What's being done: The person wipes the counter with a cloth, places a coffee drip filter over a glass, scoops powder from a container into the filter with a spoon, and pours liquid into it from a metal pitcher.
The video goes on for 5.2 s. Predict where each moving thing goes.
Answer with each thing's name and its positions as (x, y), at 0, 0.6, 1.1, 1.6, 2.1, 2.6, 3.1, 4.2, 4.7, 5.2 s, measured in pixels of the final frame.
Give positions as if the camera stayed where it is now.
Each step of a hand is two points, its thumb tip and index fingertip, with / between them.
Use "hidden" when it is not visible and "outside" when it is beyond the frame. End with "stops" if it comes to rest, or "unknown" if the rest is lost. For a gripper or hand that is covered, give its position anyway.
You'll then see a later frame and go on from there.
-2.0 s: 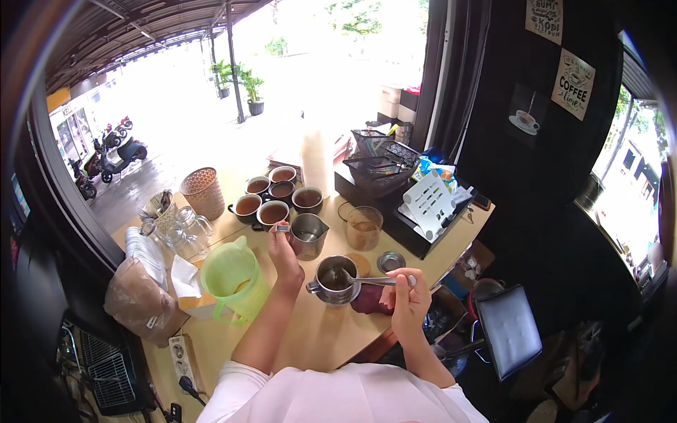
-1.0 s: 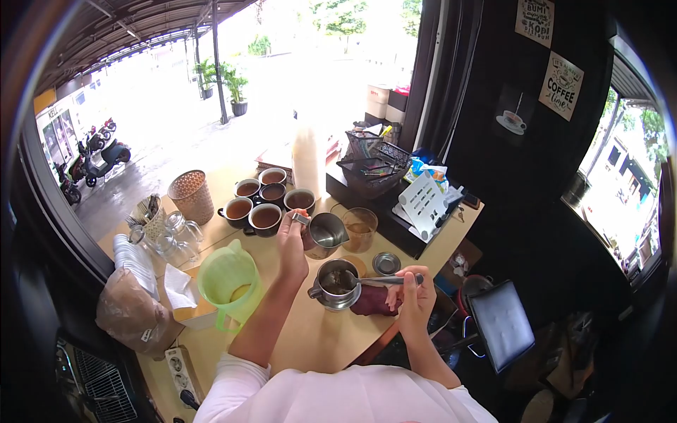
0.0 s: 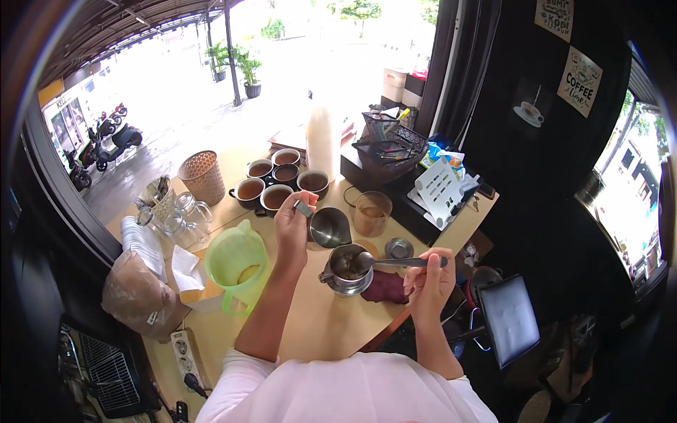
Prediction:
small metal pitcher: (329, 227) (327, 224) (327, 225) (332, 229) (337, 233) (338, 234) (339, 235) stops
metal spoon: (398, 261) (385, 260) (377, 260) (380, 262) (380, 263) (380, 263) hidden (381, 264) stops
left hand: (303, 194)/(312, 195) (309, 182)/(319, 188) (312, 191)/(321, 190) (312, 200)/(326, 191) (324, 193)/(333, 195) (326, 198)/(333, 197) (326, 201)/(336, 198) (331, 204)/(341, 200) (324, 211)/(342, 201) (332, 206)/(342, 203)
right hand: (436, 255)/(426, 256) (401, 261)/(403, 260) (375, 264)/(377, 256) (381, 265)/(382, 259) (379, 268)/(382, 260) (379, 271)/(380, 262) unknown

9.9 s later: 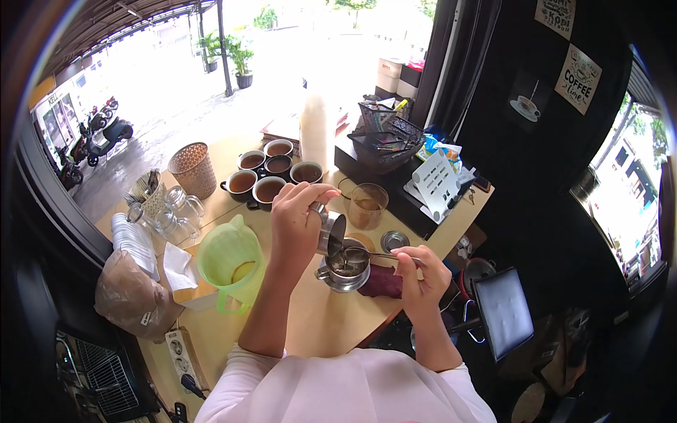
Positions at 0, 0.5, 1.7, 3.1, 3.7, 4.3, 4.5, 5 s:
small metal pitcher: (331, 233) (334, 234) (336, 241) (333, 238) (333, 233) (326, 213) (323, 215) (320, 228)
left hand: (314, 205)/(331, 192) (319, 204)/(334, 194) (332, 203)/(340, 201) (319, 208)/(335, 199) (321, 198)/(332, 193) (305, 181)/(317, 182) (295, 188)/(310, 190) (289, 214)/(304, 215)
right hand: (395, 255)/(397, 252) (384, 259)/(387, 255) (386, 257)/(385, 258) (387, 260)/(386, 259) stops

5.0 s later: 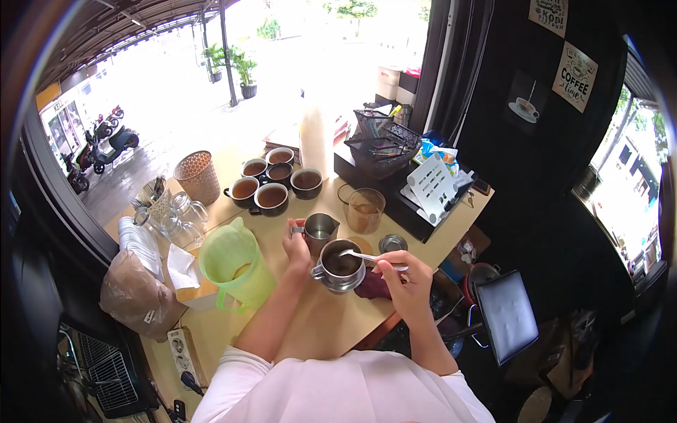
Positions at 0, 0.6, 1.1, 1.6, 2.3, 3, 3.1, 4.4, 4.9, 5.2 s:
metal spoon: (373, 258) (375, 260) (370, 262) (365, 259) (370, 259) (391, 210) (388, 211) (378, 209) (378, 210) (383, 211)
left hand: (289, 218)/(303, 219) (289, 237)/(287, 219) (343, 291)/(321, 249) stops
right hand: (381, 263)/(381, 261) (384, 259)/(382, 260) (374, 264)/(377, 263) (370, 263)/(374, 262) (384, 260)/(383, 262) (413, 210)/(408, 212) (405, 209)/(401, 211) (388, 197)/(387, 205) (389, 201)/(389, 207) (397, 213)/(397, 215)

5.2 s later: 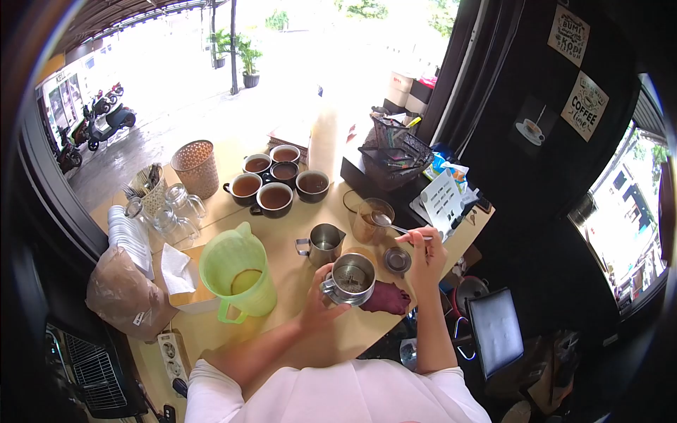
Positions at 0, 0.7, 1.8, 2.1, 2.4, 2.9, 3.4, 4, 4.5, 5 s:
metal spoon: (400, 228) (392, 282) (413, 246) (393, 228) (387, 223) (389, 223) (391, 226) (395, 227) (401, 276) (387, 294)
right hand: (414, 232)/(413, 234) (438, 278)/(417, 281) (458, 267)/(436, 260) (405, 229)/(399, 229) (398, 219)/(394, 224) (400, 218)/(397, 224) (403, 225)/(400, 227) (406, 232)/(402, 232) (444, 297)/(421, 284) (452, 292)/(420, 290)

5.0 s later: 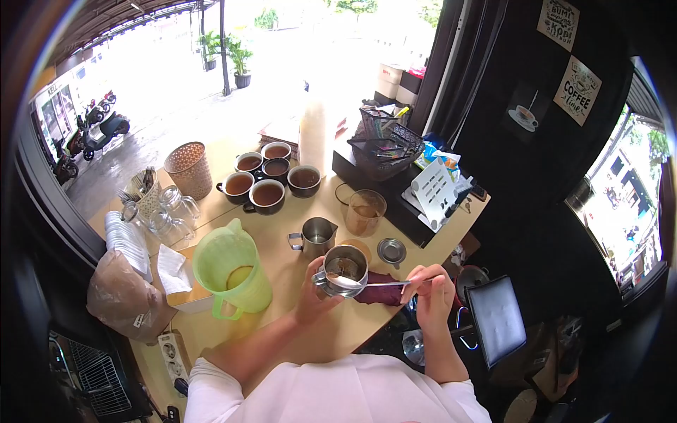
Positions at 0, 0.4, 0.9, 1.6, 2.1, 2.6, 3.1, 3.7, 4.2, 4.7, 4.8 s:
metal spoon: (379, 283) (380, 271) (380, 269) (385, 213) (379, 211) (381, 212) (385, 231) (379, 284) (382, 279) stops
right hand: (444, 279)/(412, 279) (438, 254)/(411, 259) (428, 255)/(406, 259) (404, 209)/(396, 211) (396, 204)/(390, 208) (398, 207)/(392, 211) (398, 246)/(396, 241) (421, 307)/(408, 296) (412, 280)/(401, 277) (406, 279)/(399, 275) (404, 277)/(396, 275)

